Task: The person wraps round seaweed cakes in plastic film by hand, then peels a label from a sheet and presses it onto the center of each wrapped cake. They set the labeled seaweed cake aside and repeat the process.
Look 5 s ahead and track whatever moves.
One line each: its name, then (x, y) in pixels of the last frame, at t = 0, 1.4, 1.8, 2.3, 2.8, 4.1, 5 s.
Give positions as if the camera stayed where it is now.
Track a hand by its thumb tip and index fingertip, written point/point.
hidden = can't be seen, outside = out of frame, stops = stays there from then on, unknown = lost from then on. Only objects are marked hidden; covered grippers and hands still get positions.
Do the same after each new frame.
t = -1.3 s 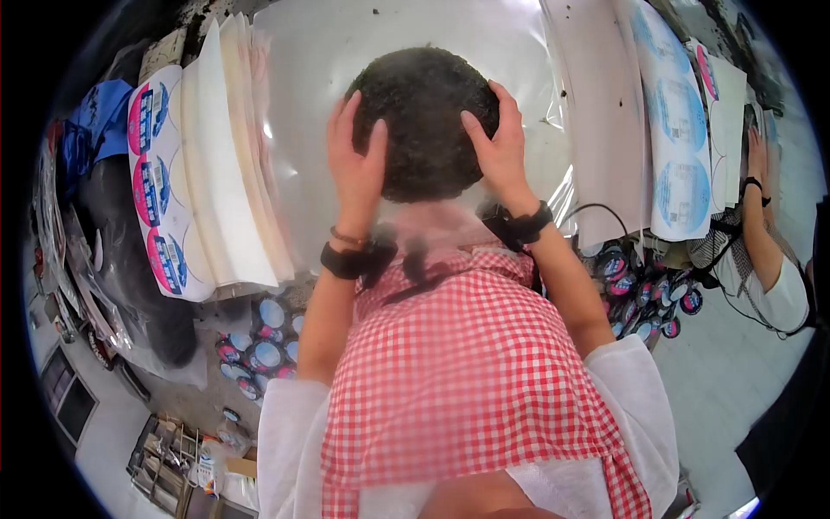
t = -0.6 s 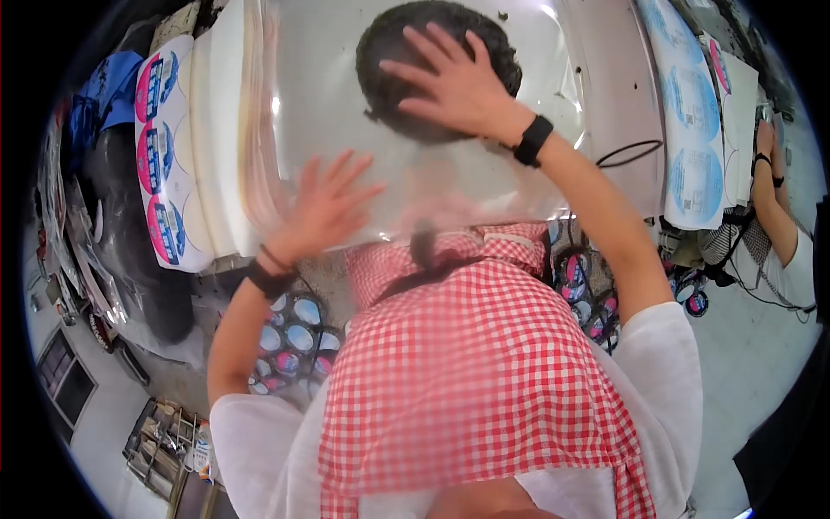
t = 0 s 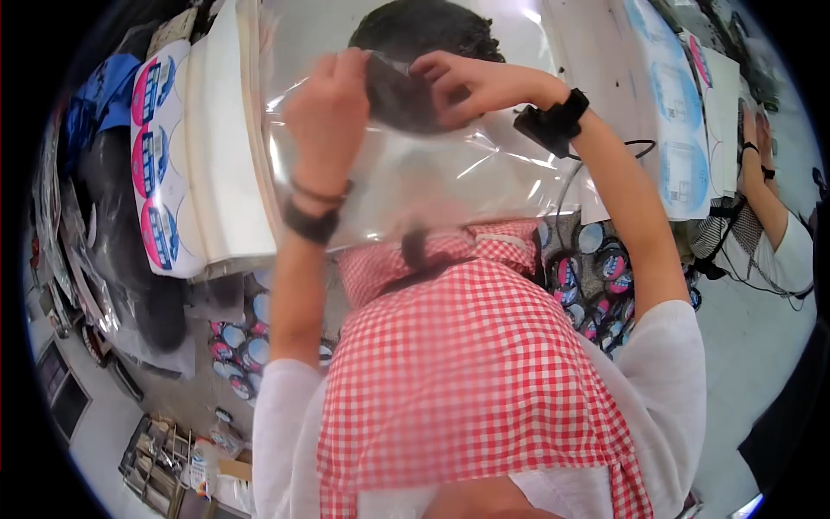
round dark seaweed cake: (425, 65) (423, 33) (423, 40) (416, 46) (423, 41) (436, 58) (429, 54)
clear plastic film sheet: (418, 110) (416, 57) (416, 61) (411, 68) (413, 67) (405, 58) (405, 63)
round light blue label: (683, 175) (683, 175) (683, 175) (683, 175) (683, 175) (684, 173) (753, 241)
left hand: (360, 64)/(353, 65) (416, 66)/(425, 36) (411, 69)/(411, 37) (411, 75)/(400, 44) (430, 53)/(408, 10) (437, 42)/(437, 32) (430, 40)/(420, 33)
right hand: (446, 116)/(448, 113) (437, 70)/(441, 39) (419, 67)/(432, 31) (411, 64)/(417, 28) (412, 54)/(412, 34) (662, 181)/(665, 181) (751, 250)/(745, 257)

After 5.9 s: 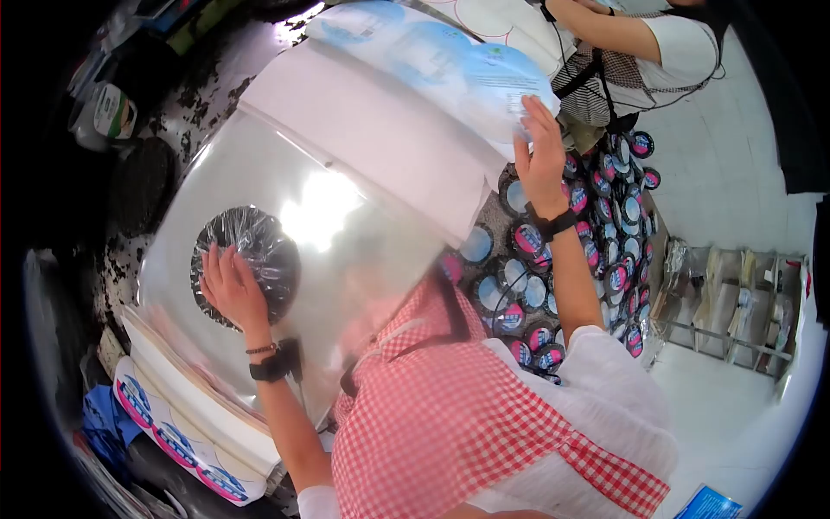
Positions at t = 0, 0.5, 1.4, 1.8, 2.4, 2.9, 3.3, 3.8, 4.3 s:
round light blue label: (503, 88) (593, 95) (515, 107) (510, 109) stops
right hand: (521, 131)/(521, 112) (584, 123)/(599, 114) (511, 144)/(505, 110) (507, 139)/(498, 108) (503, 137)/(500, 107) (494, 95)/(507, 87) (464, 109)/(481, 103) (464, 110)/(479, 101) (486, 92)/(488, 92)

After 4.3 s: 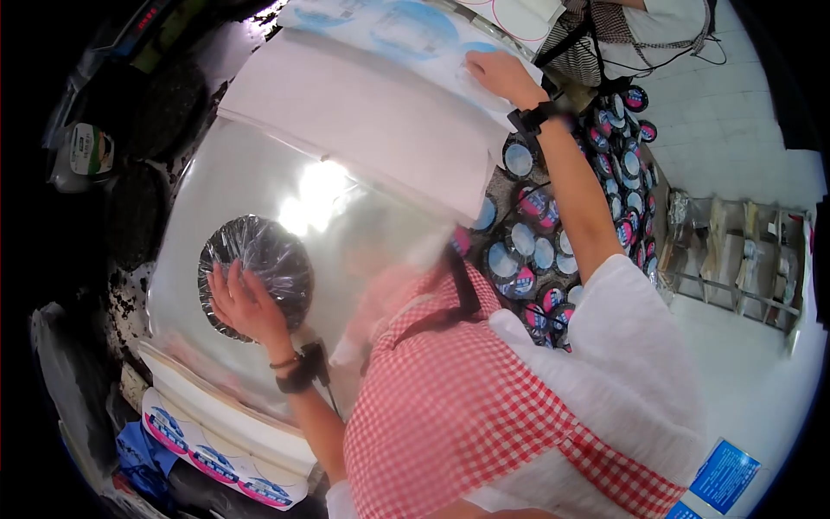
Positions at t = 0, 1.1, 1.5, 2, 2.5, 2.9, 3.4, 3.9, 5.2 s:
round dark seaweed cake: (255, 278) (256, 278) (256, 278) (255, 278) (253, 279) (252, 279) (249, 291) (245, 287) (248, 307)
clear plastic film sheet: (255, 278) (256, 278) (256, 278) (255, 278) (253, 279) (252, 279) (249, 291) (245, 287) (248, 307)
round light blue label: (493, 78) (493, 78) (494, 78) (495, 74) (499, 63) (626, 31) (235, 258) (253, 272) (250, 278)
right hand: (469, 65)/(471, 64) (462, 86)/(463, 82) (458, 80)/(461, 78) (470, 70)/(476, 63) (489, 55)/(498, 44) (642, 49)/(628, 37) (269, 276)/(238, 291) (287, 295)/(243, 280) (287, 335)/(245, 325)

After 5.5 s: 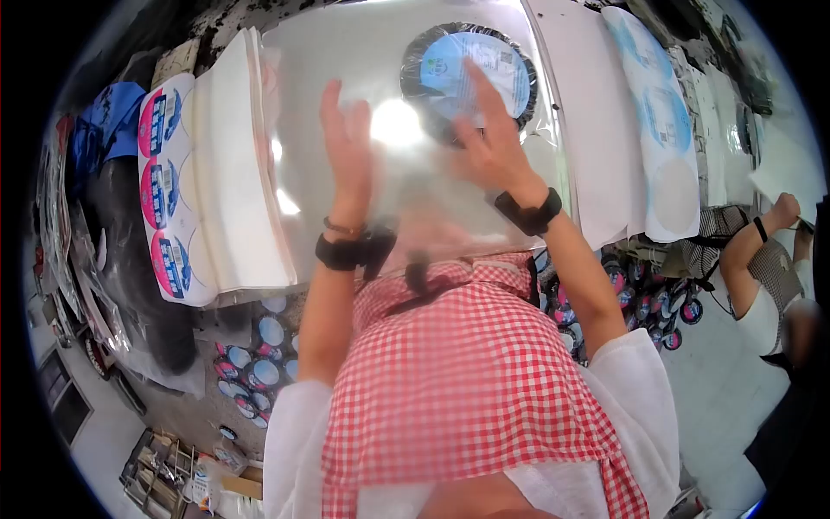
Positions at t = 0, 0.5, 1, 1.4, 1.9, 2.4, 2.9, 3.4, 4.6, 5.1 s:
round dark seaweed cake: (468, 86) (470, 81) (478, 58) (433, 92) (434, 91) (433, 92) (432, 93) (433, 97) stops
clear plastic film sheet: (468, 86) (470, 81) (478, 58) (433, 92) (434, 91) (433, 92) (432, 93) (433, 97) stops
round light blue label: (473, 80) (472, 78) (468, 64) hidden hidden hidden hidden hidden hidden hidden
stack of white-backed label sheets: hidden hidden hidden (47, 219) (47, 219) (47, 219) (47, 219) (47, 219) (50, 202) (83, 184)
left hand: (365, 105)/(336, 79) (434, 82)/(419, 57) (427, 108)/(391, 66) (249, 182)/(231, 179) (212, 221)/(207, 235) (198, 217)/(202, 208) (182, 211)/(166, 212) (84, 251)/(91, 243) (54, 189)/(55, 182) (96, 245)/(99, 239)
right hand: (457, 119)/(467, 68) (466, 112)/(479, 72) (514, 91)/(540, 69) (417, 126)/(418, 73) (415, 127)/(416, 70) unknown

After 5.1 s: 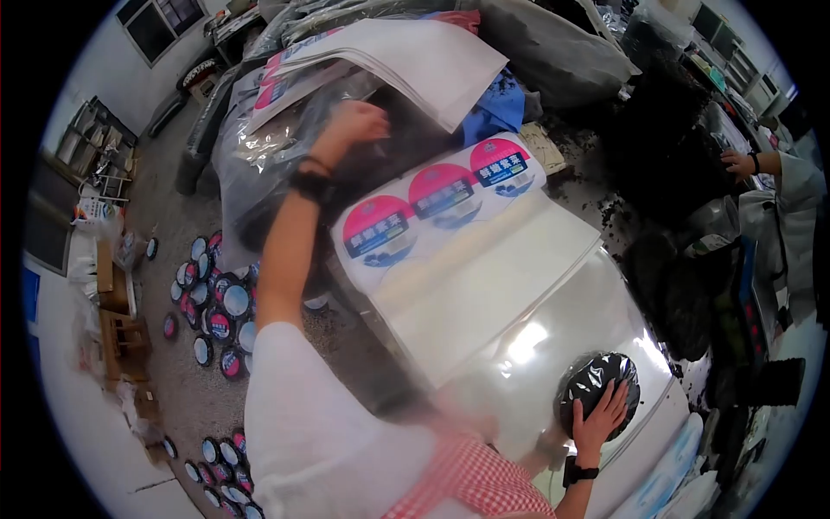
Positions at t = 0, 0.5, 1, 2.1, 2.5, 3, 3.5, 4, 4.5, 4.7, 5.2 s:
stack of pink label sheets: (296, 80) (296, 80) (299, 72) (298, 70) (271, 59) (477, 101) outside outside (669, 505) outside (656, 515)
left hand: (381, 114)/(382, 114) (276, 94)/(287, 92) (286, 102)/(277, 105) (252, 83)/(253, 87) (172, 60)/(178, 53) (748, 67)/(742, 52) unknown
right hand: (577, 402)/(614, 382) (580, 402)/(616, 381) (579, 399)/(615, 380) (581, 395)/(617, 380) (595, 395)/(622, 378) (575, 468)/(434, 432) outside unknown

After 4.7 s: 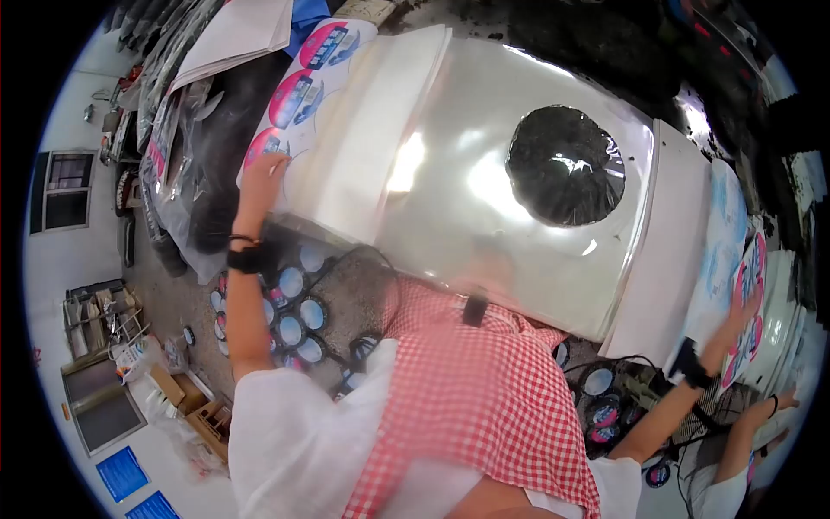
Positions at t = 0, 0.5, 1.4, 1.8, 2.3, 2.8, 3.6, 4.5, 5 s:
round pink and blue label: (266, 156) (266, 156) (266, 156) (268, 160) (270, 159) (201, 165) (565, 151) hidden hidden
stack of pink label sheets: (746, 309) (729, 297) stops
round dark seaweed cake: hidden hidden hidden hidden hidden hidden hidden (701, 105) (722, 188)
left hand: (280, 165)/(282, 161) (321, 206)/(319, 209) (288, 174)/(279, 169) (289, 171)/(278, 163) (284, 174)/(277, 165) (193, 209)/(191, 202) (542, 182)/(566, 167) (187, 171)/(226, 80) (437, 126)/(486, 125)
right hand: (731, 291)/(747, 281) (546, 213)/(573, 163) (545, 210)/(571, 161) unknown

